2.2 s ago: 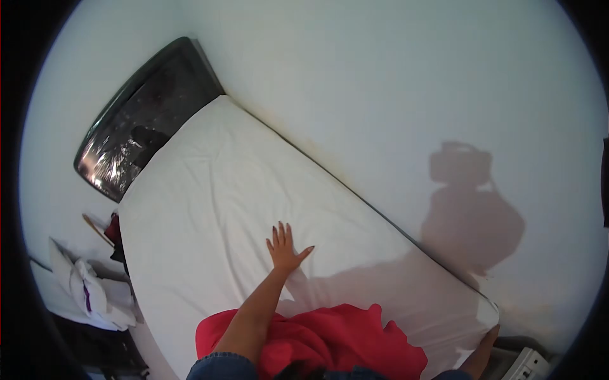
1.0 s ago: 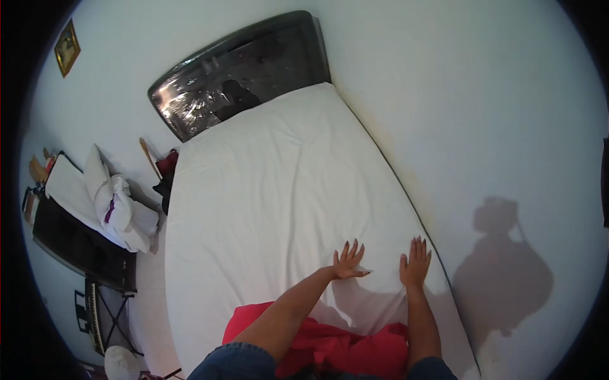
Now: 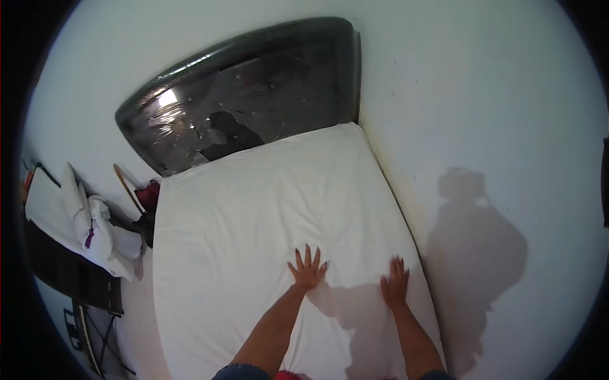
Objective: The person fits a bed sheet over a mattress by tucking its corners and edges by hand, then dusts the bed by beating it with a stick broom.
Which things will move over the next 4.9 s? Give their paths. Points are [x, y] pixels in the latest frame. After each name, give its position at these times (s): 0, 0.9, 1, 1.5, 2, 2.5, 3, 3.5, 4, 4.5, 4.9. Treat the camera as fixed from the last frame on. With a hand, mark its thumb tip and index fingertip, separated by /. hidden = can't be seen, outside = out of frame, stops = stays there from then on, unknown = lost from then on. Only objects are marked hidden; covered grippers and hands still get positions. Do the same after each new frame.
white bed sheet: [285, 266] [285, 266] [285, 266] [307, 169] [304, 190] [306, 187] [301, 174] [300, 183] [300, 178] [302, 191] [299, 190]
left hand: [327, 267]/[321, 250] [309, 164]/[298, 151] [307, 160]/[297, 147] [303, 163]/[297, 150] stops
right hand: [383, 278]/[393, 261] [381, 260]/[393, 251] [379, 263]/[394, 249] [361, 134]/[361, 129] [357, 127]/[357, 127] [352, 128]/[355, 125] [341, 151]/[340, 147] [338, 140]/[343, 137] [349, 121]/[348, 119] [360, 118]/[360, 119] [351, 125]/[352, 122]

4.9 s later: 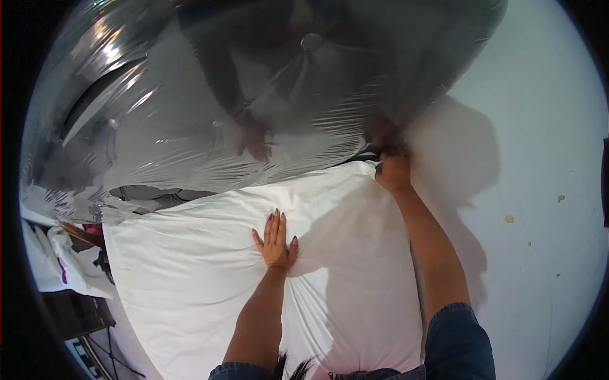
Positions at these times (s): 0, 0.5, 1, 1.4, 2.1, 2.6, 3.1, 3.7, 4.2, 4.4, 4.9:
white bed sheet: [293, 290] [297, 299] [283, 312] [294, 297] [299, 289] stops
left hand: [292, 240]/[282, 217] [294, 240]/[282, 218] [262, 300]/[251, 286] [296, 240]/[280, 222] [290, 234]/[277, 215] [291, 234]/[277, 216] unknown
right hand: [383, 164]/[384, 158] [368, 183]/[372, 174] [376, 163]/[382, 164] [364, 160]/[373, 161] [400, 166]/[401, 159] [394, 155]/[392, 154] [378, 163]/[383, 153] [382, 156]/[384, 153] [385, 174]/[394, 164] [380, 167]/[387, 162] [376, 172]/[383, 157]

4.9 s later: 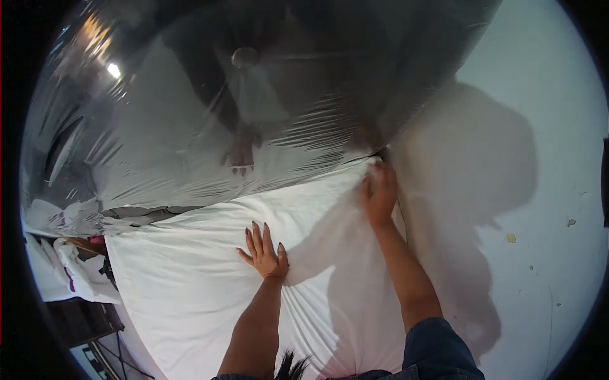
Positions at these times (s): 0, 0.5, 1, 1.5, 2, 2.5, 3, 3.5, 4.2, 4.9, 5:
white bed sheet: [288, 299] [288, 301] [290, 303] [290, 301] [307, 300] [315, 326] [323, 337] [205, 377] stops
left hand: [279, 245]/[265, 225] [281, 244]/[265, 226] [281, 244]/[266, 225] [281, 244]/[266, 225] [282, 245]/[266, 225] [287, 250]/[271, 234] [284, 244]/[268, 230] [260, 333]/[250, 320] [240, 359]/[212, 334] [227, 368]/[205, 339] [216, 362]/[206, 339]
right hand: [366, 180]/[374, 163] [336, 189]/[352, 165] [379, 182]/[383, 168] [377, 220]/[396, 205] [382, 342]/[406, 336] [381, 345]/[402, 340] [379, 349]/[402, 344] outside outside outside outside

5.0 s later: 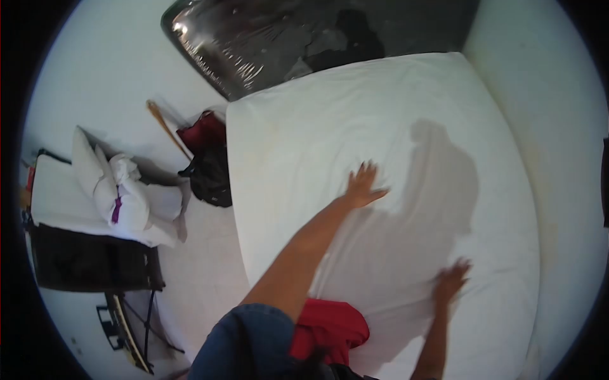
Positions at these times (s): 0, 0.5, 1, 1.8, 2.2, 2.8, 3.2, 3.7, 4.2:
stick broom with blue handle: [171, 135] [171, 135] [171, 135] [171, 135] [171, 135] [170, 131] [174, 130] [163, 134] [121, 146]
left hand: [387, 193]/[375, 165] [273, 250]/[266, 226] [201, 275]/[208, 267] [164, 275]/[168, 274] [161, 255]/[168, 256] [166, 137]/[167, 137] [174, 117]/[177, 120] [156, 127]/[159, 132] [92, 129]/[103, 121]
right hand: [444, 271]/[461, 261] [388, 328]/[409, 320] [304, 343]/[330, 347] [219, 315]/[224, 306] [230, 262]/[233, 258] [233, 253]/[238, 253] [201, 250]/[208, 251] [195, 259]/[200, 261] [183, 278]/[191, 279]

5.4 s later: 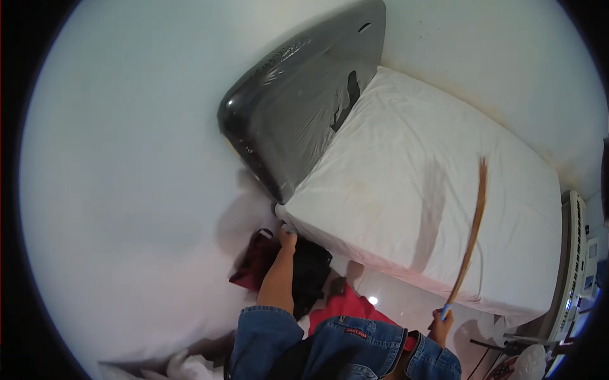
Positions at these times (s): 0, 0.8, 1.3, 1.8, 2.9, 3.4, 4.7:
white bed sheet: [433, 190] [434, 182] [427, 191] [445, 203] stops
stick broom with blue handle: [471, 242] [455, 234] [455, 236] [454, 249] [479, 271] [546, 275] [546, 190]
left hand: [295, 233]/[289, 226] [290, 220]/[287, 214] [295, 226]/[292, 223] [360, 229]/[357, 211] [457, 265]/[455, 248] [475, 253]/[465, 249] [512, 243]/[500, 237]
right hand: [435, 312]/[437, 312] [428, 298]/[434, 297] [429, 294]/[436, 292] [429, 295]/[430, 299] [486, 313]/[490, 306] [533, 305]/[533, 305] [550, 216]/[551, 211]

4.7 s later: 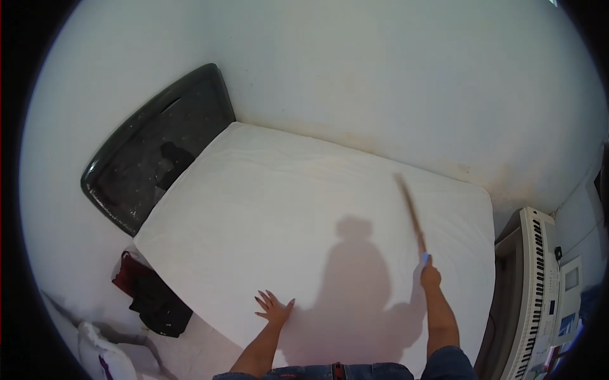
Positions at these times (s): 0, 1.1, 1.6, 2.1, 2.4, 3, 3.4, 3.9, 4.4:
stick broom with blue handle: [417, 228] [462, 248] [445, 248] [420, 278] [484, 339] outside outside outside [166, 320]
left hand: [296, 303]/[266, 291] [318, 288]/[283, 267] [322, 292]/[289, 272] [321, 293]/[291, 275] [329, 330]/[314, 304] [305, 368]/[314, 344] outside/[272, 361] [192, 368]/[193, 360] [156, 351]/[160, 350]
right hand: [426, 267]/[431, 258] [466, 294]/[471, 283] [464, 292]/[467, 277] [435, 326]/[440, 316] [451, 363]/[462, 361] outside outside outside [170, 352]/[179, 347]

